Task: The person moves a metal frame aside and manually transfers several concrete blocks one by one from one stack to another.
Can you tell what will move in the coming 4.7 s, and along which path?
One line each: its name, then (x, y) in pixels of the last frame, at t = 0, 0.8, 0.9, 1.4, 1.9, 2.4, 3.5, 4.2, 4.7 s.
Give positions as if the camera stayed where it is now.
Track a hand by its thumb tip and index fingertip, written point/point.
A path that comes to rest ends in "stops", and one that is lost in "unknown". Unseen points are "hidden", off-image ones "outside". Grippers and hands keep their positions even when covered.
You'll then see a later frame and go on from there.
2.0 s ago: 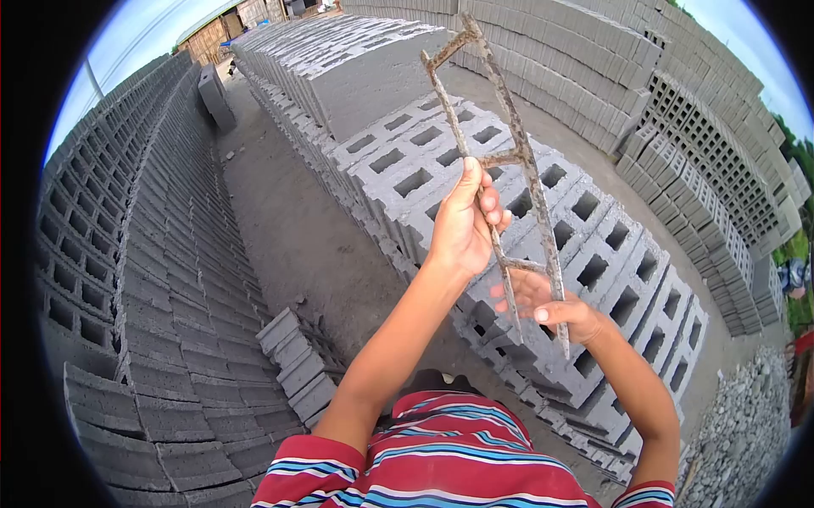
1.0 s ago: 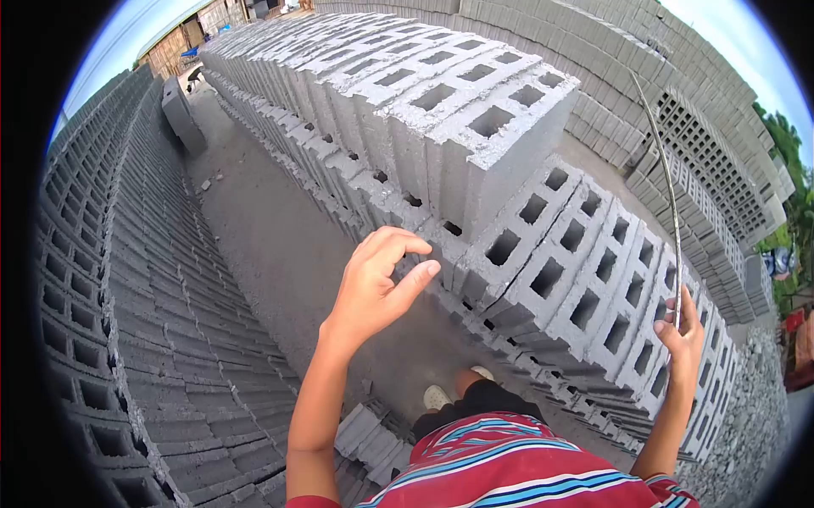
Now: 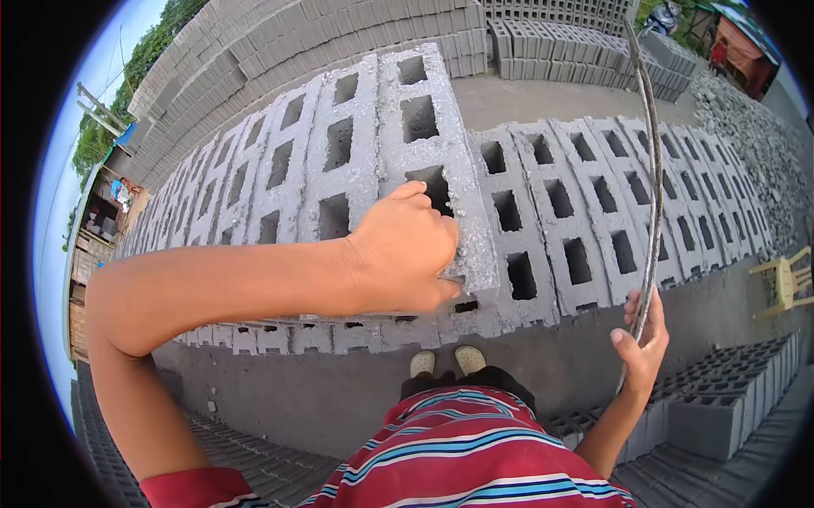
ladder-shaped metal frame: (655, 190) (573, 196) (568, 207) (559, 228) (559, 228) (559, 228) (561, 220) (583, 324) (529, 295)
grey hollow concrete block: (432, 165) (440, 193) (437, 187) (436, 186) (435, 180) (430, 158) (441, 184) (444, 167) (448, 136)
left hand: (446, 289)/(421, 249) (442, 297)/(422, 244) (441, 294)/(422, 248) (427, 280)/(418, 234) (433, 286)/(414, 252) (477, 190)/(456, 169) (492, 200)/(476, 174) (481, 169)/(459, 148) (486, 133)/(454, 92)
right hand: (616, 333)/(648, 281) (568, 274)/(625, 259) (557, 264)/(614, 251) (525, 287)/(569, 251) (461, 296)/(508, 250) (496, 179)/(554, 155) (570, 312)/(584, 299) (597, 422)/(593, 414) (448, 393)/(486, 342)

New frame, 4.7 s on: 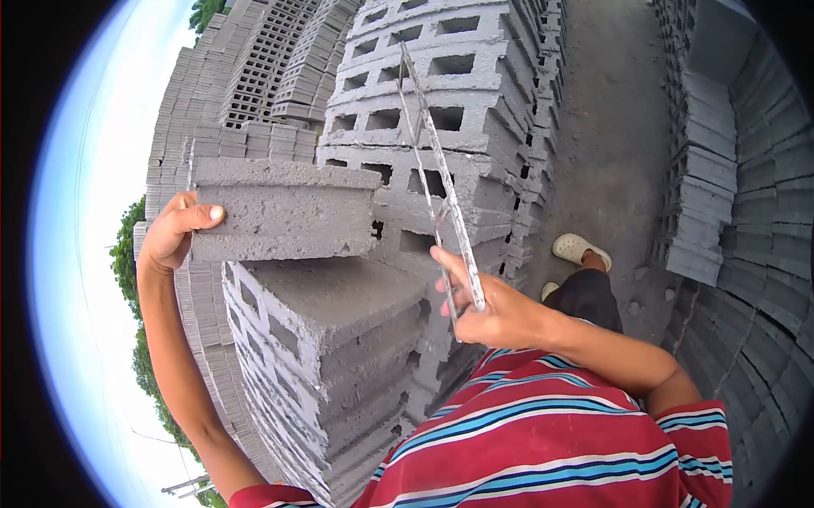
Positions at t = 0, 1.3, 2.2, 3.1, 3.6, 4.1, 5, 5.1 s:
ladder-shaped metal frame: (439, 184) (423, 111) stops
grey hollow concrete block: (282, 211) (285, 180) (269, 192) (303, 200) (310, 201) (405, 170) hidden (797, 189)
left hand: (218, 209)/(190, 225) (299, 188)/(280, 201) (309, 188)/(281, 221) (239, 217)/(240, 213) (237, 210)/(238, 206) (188, 136)/(191, 137) (765, 77)/(754, 65) (760, 114)/(751, 102)
right hand: (454, 324)/(437, 254) (347, 225)/(315, 102) (396, 237)/(374, 139) (299, 246)/(281, 197) (306, 217)/(304, 187) unknown

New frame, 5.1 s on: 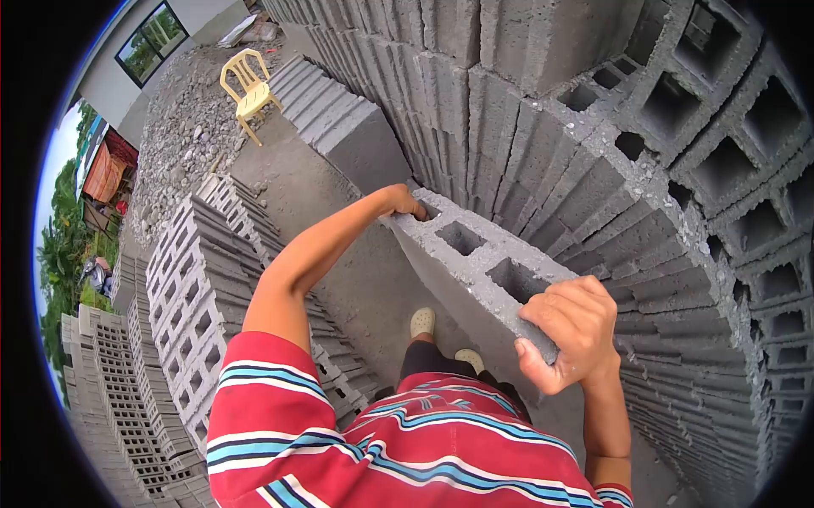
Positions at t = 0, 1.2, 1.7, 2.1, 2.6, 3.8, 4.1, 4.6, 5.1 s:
grey hollow concrete block: (477, 269) (484, 272) (462, 268) (454, 256) (437, 235) (363, 164) (364, 157) (370, 153) (358, 153)
left hand: (422, 220)/(412, 216) (466, 239)/(458, 231) (446, 305)/(481, 315) (424, 293)/(461, 308) (404, 258)/(435, 285) (330, 170)/(346, 185) (331, 160)/(348, 176) (332, 149)/(343, 167) (335, 164)/(341, 173)
right hand: (525, 343)/(536, 317) (483, 264)/(490, 255) (428, 210)/(444, 211) (413, 205)/(437, 198) (411, 191)/(442, 179) (359, 126)/(390, 129) (363, 119)/(383, 125) (375, 117)/(402, 122) (356, 120)/(388, 117)

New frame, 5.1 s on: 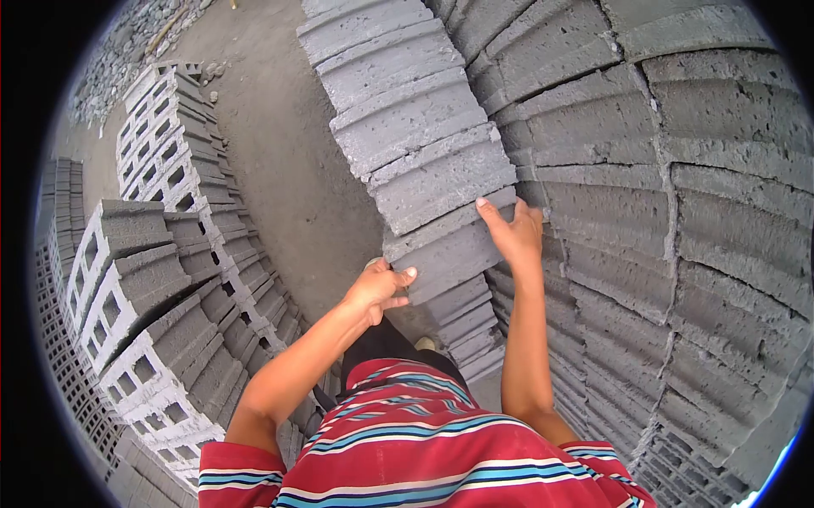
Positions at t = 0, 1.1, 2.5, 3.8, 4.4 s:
grey hollow concrete block: (452, 248) (459, 245) (478, 238) (452, 220) (452, 220)
left hand: (417, 271)/(409, 262) (426, 262)/(419, 256) (440, 251)/(432, 240) outside/(364, 497) (113, 416)/(112, 401)
right hand: (481, 203)/(518, 204) (508, 249)/(504, 252) (497, 235)/(491, 232) (441, 398)/(429, 382) (238, 395)/(244, 375)

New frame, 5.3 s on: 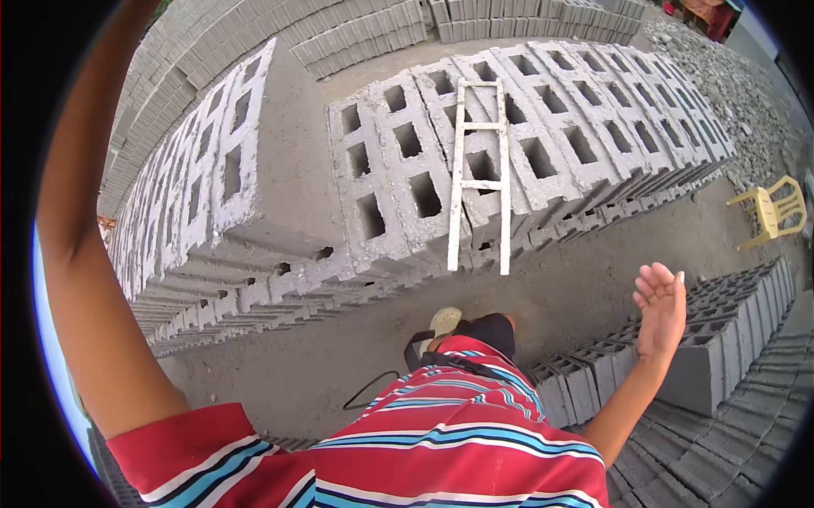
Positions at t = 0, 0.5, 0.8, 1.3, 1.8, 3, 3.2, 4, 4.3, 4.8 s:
grey hollow concrete block: (273, 152) (300, 145) (307, 133) (319, 111) (311, 129) (291, 134) (287, 134) (278, 137) (273, 139) (269, 134)

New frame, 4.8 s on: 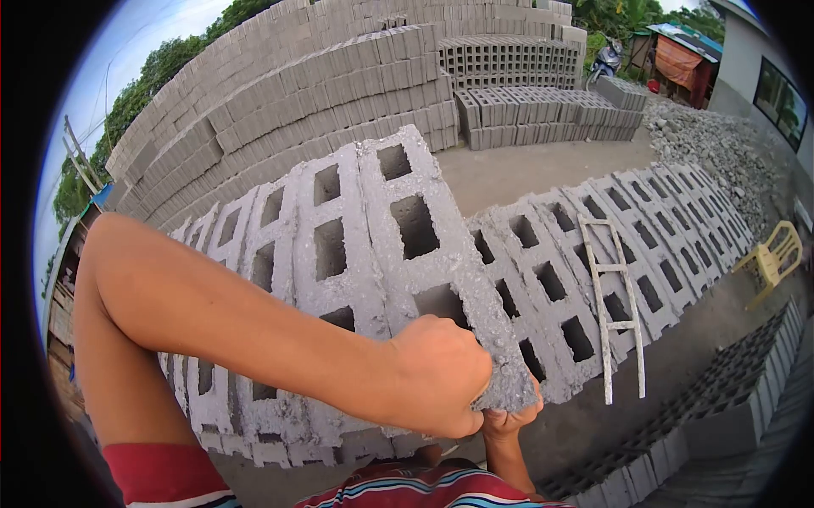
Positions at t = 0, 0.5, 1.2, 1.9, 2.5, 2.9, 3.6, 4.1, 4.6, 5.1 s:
ladder-shaped metal frame: (616, 298) (616, 298) (624, 290) (528, 400) (495, 378) (474, 371) (470, 371) (485, 375) (531, 380) (465, 370)
grey hollow concrete block: (430, 260) (440, 277) (446, 292) stops
left hand: (474, 423)/(432, 387) (483, 434)/(444, 375) outside/(273, 503) (397, 448)/(349, 390) (392, 450)/(346, 400) (390, 445)/(343, 397) stops
right hand: (476, 399)/(511, 356) (494, 425)/(522, 368) (633, 401)/(660, 361) outside outside/(435, 507) outside/(431, 507) outside/(423, 493) outside/(423, 501) outside/(422, 506) outside/(425, 486)

